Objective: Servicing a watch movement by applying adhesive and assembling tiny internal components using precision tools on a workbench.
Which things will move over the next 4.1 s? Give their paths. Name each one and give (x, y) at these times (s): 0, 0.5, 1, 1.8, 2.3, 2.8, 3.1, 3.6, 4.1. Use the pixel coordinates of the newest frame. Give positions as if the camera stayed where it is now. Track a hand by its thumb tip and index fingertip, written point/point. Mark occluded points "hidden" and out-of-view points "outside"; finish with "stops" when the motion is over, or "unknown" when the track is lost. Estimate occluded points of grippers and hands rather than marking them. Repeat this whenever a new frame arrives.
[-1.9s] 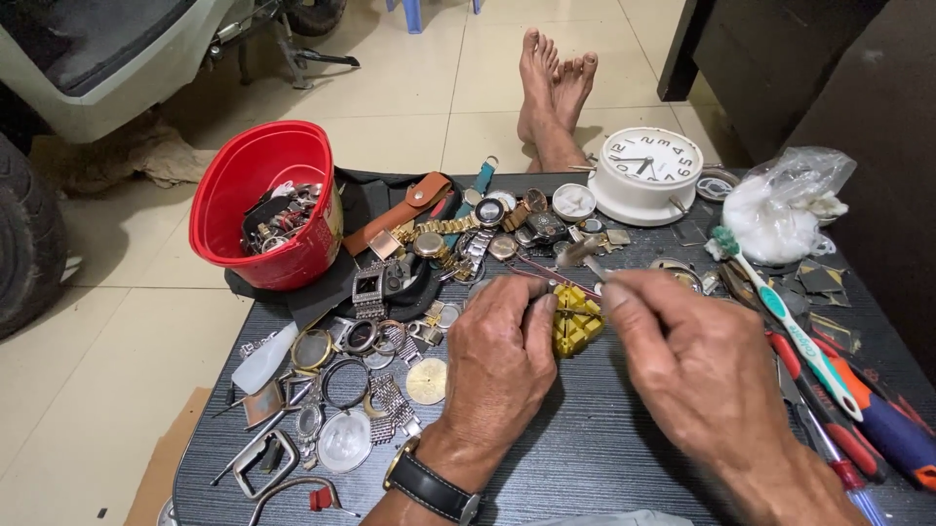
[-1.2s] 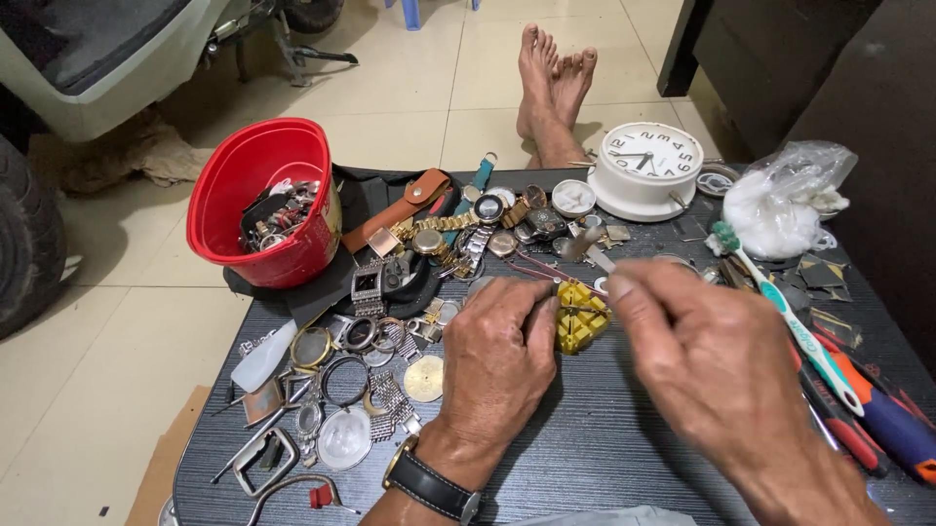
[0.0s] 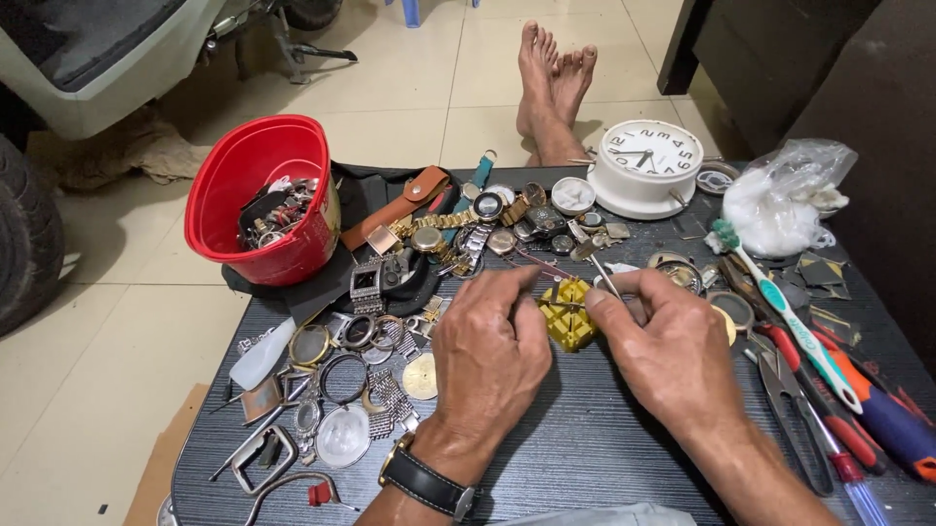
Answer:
left hand: (520, 303)/(537, 275) (558, 295)/(557, 283) (552, 292)/(556, 286) (561, 283)/(542, 282) (557, 287)/(544, 288) (564, 284)/(552, 286) (550, 281)/(546, 286) (553, 278)/(543, 289) (498, 267)/(502, 236)
right hand: (598, 304)/(607, 298) (574, 304)/(586, 299) (564, 301)/(578, 308) (570, 303)/(575, 306) (569, 305)/(577, 308) (570, 306)/(577, 309) (564, 304)/(573, 309) (568, 302)/(575, 307) (557, 299)/(576, 305)

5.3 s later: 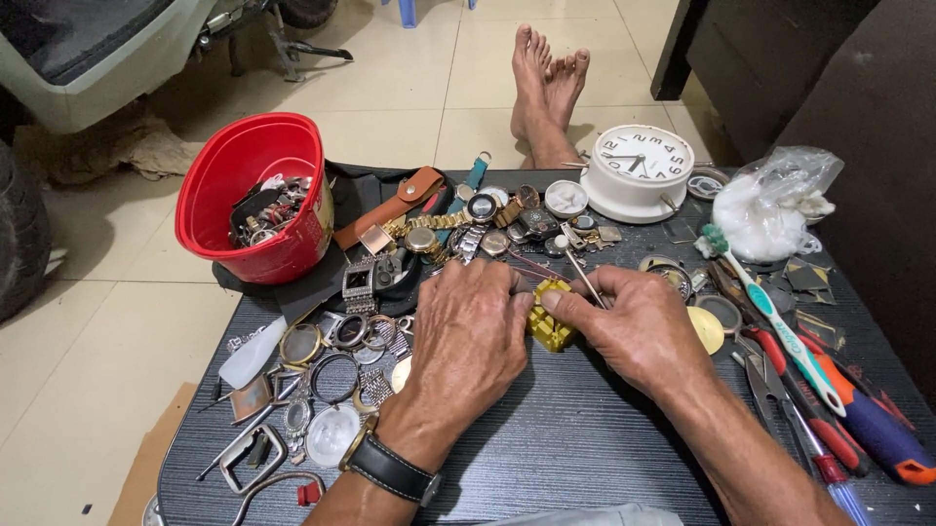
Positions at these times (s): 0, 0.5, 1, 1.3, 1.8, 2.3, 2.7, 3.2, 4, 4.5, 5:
left hand: (521, 302)/(518, 307) (514, 301)/(522, 304) (513, 297)/(515, 307) (514, 299)/(518, 310) (512, 301)/(515, 312) (517, 309)/(518, 309) (541, 304)/(540, 308) (494, 311)/(507, 308) (494, 348)/(470, 286) (494, 326)/(468, 285) (514, 306)/(514, 302)

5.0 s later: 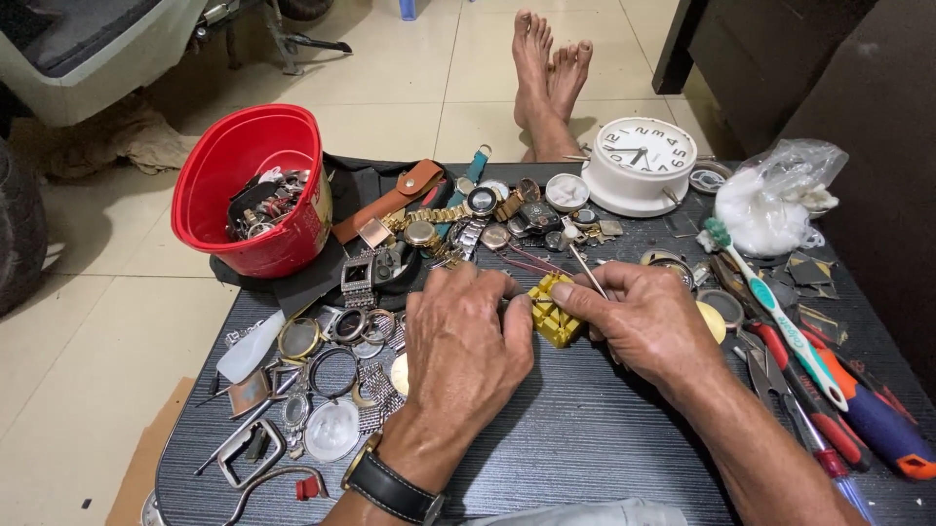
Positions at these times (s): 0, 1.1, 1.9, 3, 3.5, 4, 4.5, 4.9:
left hand: (515, 303)/(515, 299) (516, 295)/(519, 307) (512, 299)/(519, 310) (548, 274)/(531, 279) (551, 285)/(540, 287) (525, 277)/(529, 267) (518, 270)/(528, 269) (522, 270)/(535, 278)

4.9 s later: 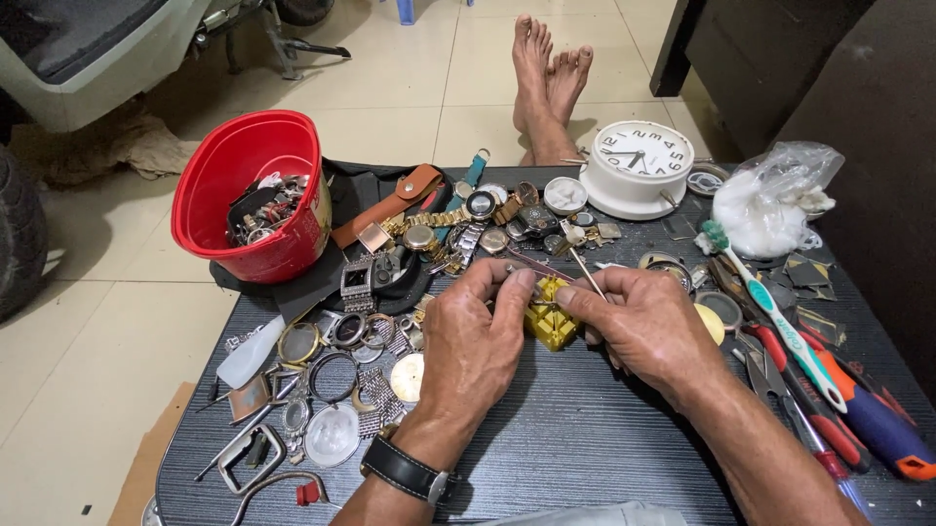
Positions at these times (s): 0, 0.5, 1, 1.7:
thin steel pin punch: (510, 269) (509, 268) (510, 268) (533, 267)

